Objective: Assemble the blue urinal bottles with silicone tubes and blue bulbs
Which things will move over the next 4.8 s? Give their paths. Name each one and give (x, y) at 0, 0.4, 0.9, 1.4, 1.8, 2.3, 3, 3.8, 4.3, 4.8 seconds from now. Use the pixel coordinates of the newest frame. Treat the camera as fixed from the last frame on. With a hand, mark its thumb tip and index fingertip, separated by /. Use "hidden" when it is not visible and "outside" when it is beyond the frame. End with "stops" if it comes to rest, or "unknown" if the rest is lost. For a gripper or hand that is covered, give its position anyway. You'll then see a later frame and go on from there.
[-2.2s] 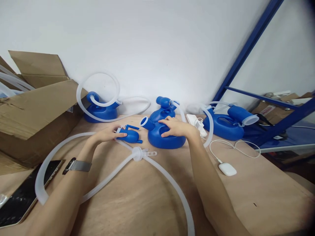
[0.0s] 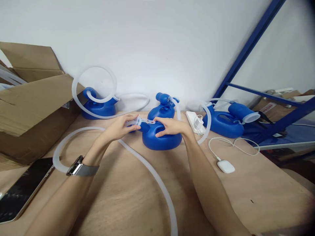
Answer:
translucent silicone tube with cap: (81, 130) (84, 129) (82, 128) (87, 125) stops
left hand: (143, 126)/(141, 118) (143, 126)/(142, 120) (147, 125)/(139, 119) (145, 123)/(140, 118) (146, 125)/(140, 117) (145, 128)/(135, 127) (144, 129)/(135, 123) (143, 129)/(135, 123) (143, 129)/(136, 123) (144, 129)/(142, 116)
right hand: (156, 136)/(152, 124) (155, 136)/(151, 123) (153, 137)/(151, 123) (152, 138)/(150, 124) (152, 137)/(149, 122) (150, 132)/(150, 125) (144, 138)/(137, 115) (144, 134)/(137, 117) (144, 133)/(138, 116) (146, 130)/(141, 115)

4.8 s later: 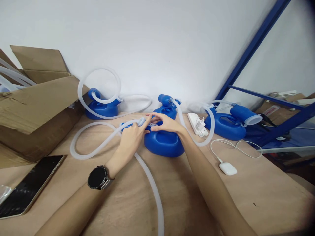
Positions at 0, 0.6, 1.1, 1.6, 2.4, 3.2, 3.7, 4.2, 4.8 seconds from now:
blue bulb with white cap: (125, 126) (125, 126) (125, 126) (125, 126) (132, 127) (112, 104) (116, 106) (107, 98) (107, 80)
translucent silicone tube with cap: (92, 125) (92, 124) (92, 124) (93, 124) (94, 125) hidden hidden (107, 115) (142, 147)
left hand: (146, 130)/(145, 117) (149, 127)/(145, 119) (144, 125)/(145, 121) (146, 129)/(145, 120) (130, 130)/(129, 123) (109, 100)/(101, 91) (116, 101)/(107, 90) (101, 90)/(95, 84) (89, 80)/(88, 76)
right hand: (148, 131)/(144, 117) (152, 130)/(144, 117) (153, 126)/(143, 119) (153, 126)/(144, 119) (157, 125)/(150, 119) unknown

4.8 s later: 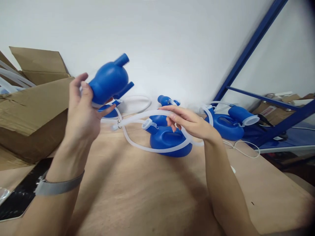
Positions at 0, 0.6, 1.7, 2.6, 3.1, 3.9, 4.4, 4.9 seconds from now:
blue bulb with white cap: (108, 82) (114, 92) (129, 101) (128, 97) (116, 97) (120, 104) (128, 108) (129, 103)
translucent silicone tube with cap: (143, 148) (143, 149) (144, 151) (142, 152) (146, 152) (146, 152) (146, 153) (147, 156)
left hand: (90, 81)/(89, 77) (97, 90)/(98, 93) (114, 98)/(114, 101) (110, 92)/(111, 96) (102, 93)/(101, 88) (108, 89)/(111, 97) (125, 103)/(118, 97) (132, 108)/(116, 92)
right hand: (169, 114)/(159, 108) (167, 115)/(156, 111) (140, 134)/(134, 126) (133, 135)/(123, 120) (157, 114)/(154, 111) (161, 112)/(157, 107) (165, 112)/(161, 108) (169, 109)/(165, 109)

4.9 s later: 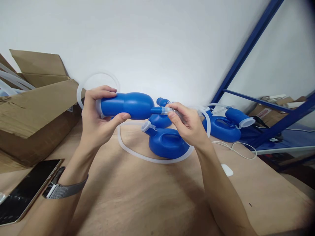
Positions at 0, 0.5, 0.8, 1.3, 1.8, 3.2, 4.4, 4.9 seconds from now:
blue bulb with white cap: (128, 106) (134, 106) (135, 108) (135, 108) (114, 94) (120, 101) (86, 89) (68, 85)
translucent silicone tube with cap: (145, 158) (146, 157) (146, 158) (143, 160) (141, 156) (140, 158) (141, 147) (145, 140)
left hand: (131, 111)/(115, 96) (140, 119)/(122, 96) (143, 126)/(125, 98) (138, 117)/(126, 101) (113, 99)/(102, 85) (119, 105)/(110, 93) (89, 93)/(69, 79) (58, 85)/(40, 83)
right hand: (167, 112)/(162, 111) (168, 113)/(162, 111) (166, 116)/(161, 114) (161, 116)/(158, 114) (163, 106)/(151, 107) (142, 104)/(142, 110) (154, 129)/(152, 115) (169, 128)/(169, 119)

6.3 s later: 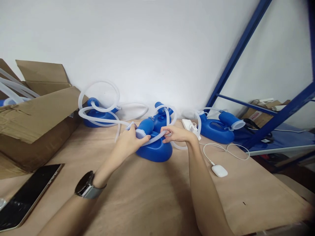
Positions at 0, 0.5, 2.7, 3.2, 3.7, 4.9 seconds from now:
blue urinal bottle: (155, 149) (155, 152) (154, 152) (149, 149) (126, 138) hidden
blue bulb with white cap: (145, 127) (146, 126) (164, 128) (157, 127) (132, 118) hidden
translucent silicone tube with cap: (153, 140) (153, 137) (158, 176) (155, 178) (121, 160) hidden
blue urinal bottle: (160, 121) (160, 121) (160, 121) (160, 121) (157, 121) (147, 133)
blue bulb with white cap: (160, 107) (160, 107) (160, 107) (160, 107) (159, 107) (144, 116)
translucent silicone tube with cap: (182, 148) (182, 148) (182, 148) (182, 148) (182, 148) (195, 146)
left hand: (149, 136)/(139, 130) (148, 134)/(138, 122) (147, 165)/(157, 139) (147, 157)/(149, 135) (120, 142)/(125, 123) unknown

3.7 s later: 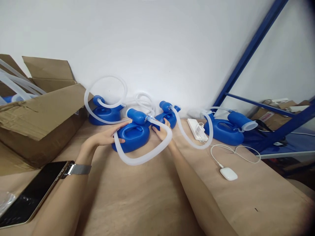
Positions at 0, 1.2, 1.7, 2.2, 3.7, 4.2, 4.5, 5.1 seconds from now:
blue urinal bottle: (132, 138) hidden hidden (133, 122) stops
blue bulb with white cap: (137, 117) hidden hidden (137, 104) stops
translucent silicone tube with cap: (129, 161) hidden hidden (125, 120) stops
blue urinal bottle: (166, 121) (160, 134) (169, 154) (162, 184) hidden hidden (153, 172) (157, 170)
blue bulb with white cap: (166, 106) (150, 116) (156, 129) (152, 143) hidden (160, 138) stops
translucent silicone tube with cap: (201, 147) (206, 158) (226, 165) (237, 181) (244, 136) (246, 136) (248, 137) (249, 139)
right hand: (153, 127)/(156, 120) (144, 147)/(144, 135) (158, 162)/(155, 142) (162, 173)/(155, 154) unknown

